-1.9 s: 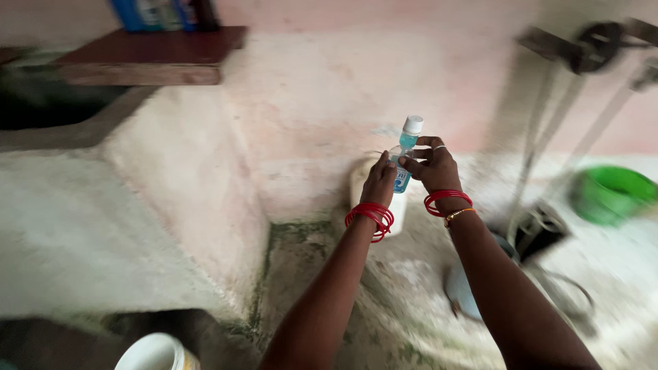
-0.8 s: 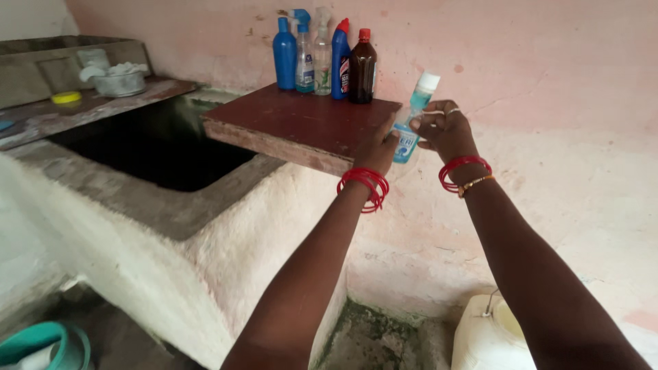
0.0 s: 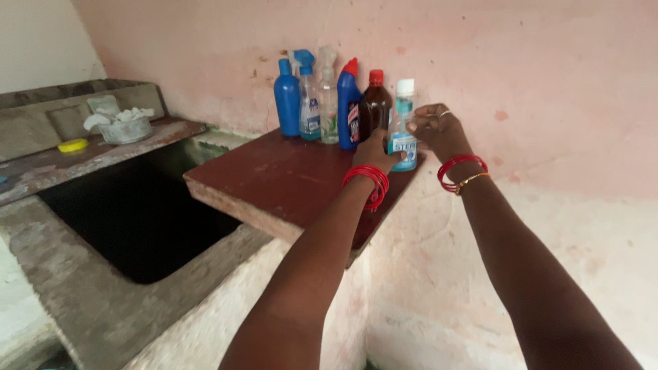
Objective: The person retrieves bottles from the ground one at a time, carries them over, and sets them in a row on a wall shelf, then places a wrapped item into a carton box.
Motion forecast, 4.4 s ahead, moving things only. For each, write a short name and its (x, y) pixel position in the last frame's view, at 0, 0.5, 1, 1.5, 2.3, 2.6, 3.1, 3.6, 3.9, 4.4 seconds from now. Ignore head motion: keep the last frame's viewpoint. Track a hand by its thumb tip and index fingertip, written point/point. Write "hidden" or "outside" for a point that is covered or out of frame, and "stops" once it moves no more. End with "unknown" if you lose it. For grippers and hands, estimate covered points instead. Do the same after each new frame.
small clear mouthwash bottle with white cap: (403, 127) (401, 131) (399, 129) (397, 130) (416, 129) stops
left hand: (405, 156)/(388, 139) (402, 157)/(387, 143) (390, 153)/(387, 145) (386, 156)/(387, 153) (407, 167)/(403, 159) (431, 180)/(420, 155) (471, 221)/(466, 194) (557, 326)/(540, 289) outside outside
right hand: (409, 125)/(418, 114) (396, 144)/(407, 121) (393, 152)/(406, 122) (391, 154)/(405, 126) (412, 161)/(434, 138) (431, 170)/(445, 153) (476, 208)/(485, 197) (581, 319)/(586, 298) outside outside

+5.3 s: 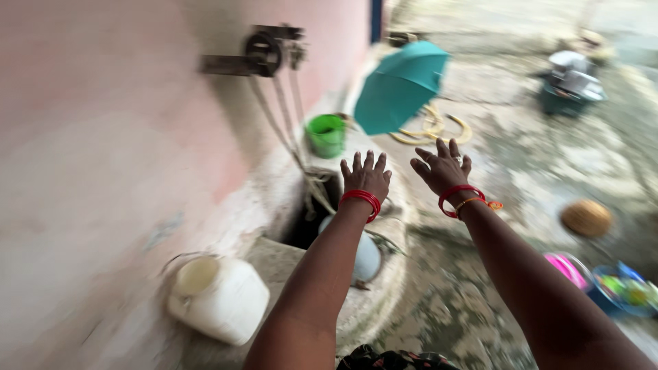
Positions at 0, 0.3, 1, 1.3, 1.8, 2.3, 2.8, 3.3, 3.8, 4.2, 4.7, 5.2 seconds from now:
left hand: (388, 172)/(382, 153) (453, 189)/(450, 168) (638, 248)/(639, 223) outside outside outside outside outside (636, 294)/(625, 289) (625, 279)/(616, 275) (601, 267)/(589, 268) (592, 270)/(585, 266)
right hand: (412, 164)/(417, 151) (478, 186)/(487, 173) outside outside outside outside outside outside (650, 308)/(655, 301) (628, 285)/(632, 278) (606, 273)/(613, 263) (606, 275)/(621, 259)

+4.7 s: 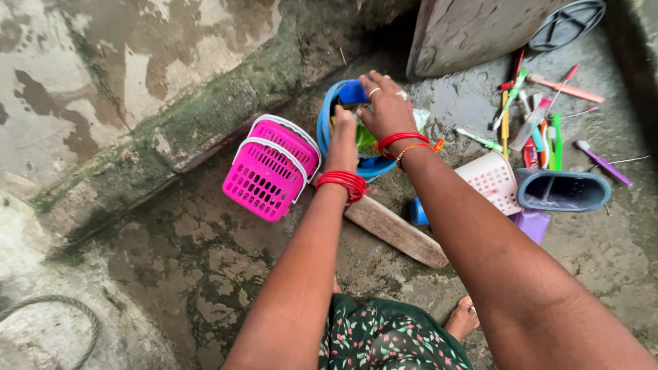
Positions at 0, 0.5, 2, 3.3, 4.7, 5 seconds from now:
yellow sunscreen bottle with blue cap: (353, 96) (353, 96) (385, 126) (372, 123) hidden hidden
left hand: (346, 114)/(339, 105) (336, 130)/(330, 112) (380, 141)/(376, 108) (353, 132)/(321, 110) unknown
right hand: (361, 113)/(363, 77) (361, 123)/(367, 69) (388, 144)/(397, 112) (406, 150)/(438, 105) unknown

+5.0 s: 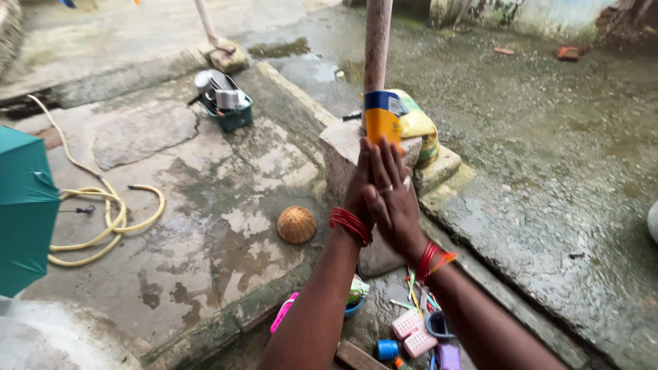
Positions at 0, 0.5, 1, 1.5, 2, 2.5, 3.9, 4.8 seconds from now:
yellow sunscreen bottle with blue cap: (382, 125) (402, 121) (410, 168) (362, 175) (229, 255) outside hidden hidden
left hand: (359, 144)/(397, 142) (381, 131)/(398, 121) (404, 110)/(384, 74) (353, 213)/(328, 189) (238, 309)/(196, 278) outside unknown
right hand: (370, 191)/(378, 150) (396, 152)/(418, 106) (425, 155)/(395, 157) (393, 161)/(370, 160) (275, 273)/(250, 253) outside unknown

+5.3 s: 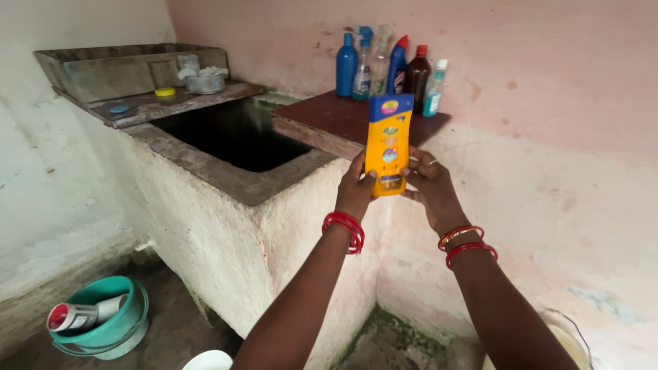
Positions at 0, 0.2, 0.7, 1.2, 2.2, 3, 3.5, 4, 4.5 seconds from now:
yellow sunscreen bottle with blue cap: (389, 145) (377, 122) (339, 84) (331, 76) (322, 69) (323, 72) (332, 72) (341, 76) (341, 76)
left hand: (374, 170)/(370, 150) (366, 150)/(358, 127) (331, 106)/(323, 87) (318, 91)/(313, 77) (313, 83)/(306, 75) (314, 91)/(305, 78) (328, 98)/(329, 91) (371, 106)/(371, 96) (447, 129)/(450, 117)
right hand: (403, 171)/(403, 151) (389, 143)/(388, 128) (343, 97)/(346, 86) (331, 91)/(337, 75) (321, 81)/(326, 71) (325, 88)/(330, 82) (350, 93)/(357, 87) (377, 105)/(378, 100) (459, 123)/(468, 126)

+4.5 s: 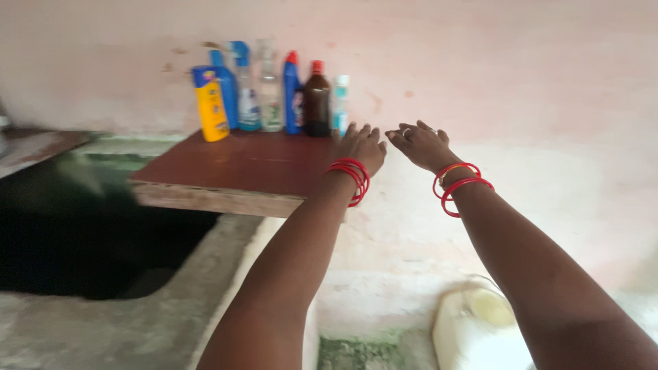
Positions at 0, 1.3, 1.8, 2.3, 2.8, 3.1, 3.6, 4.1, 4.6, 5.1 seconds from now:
left hand: (383, 146)/(375, 131) outside outside unknown
right hand: (390, 137)/(392, 136) outside outside unknown

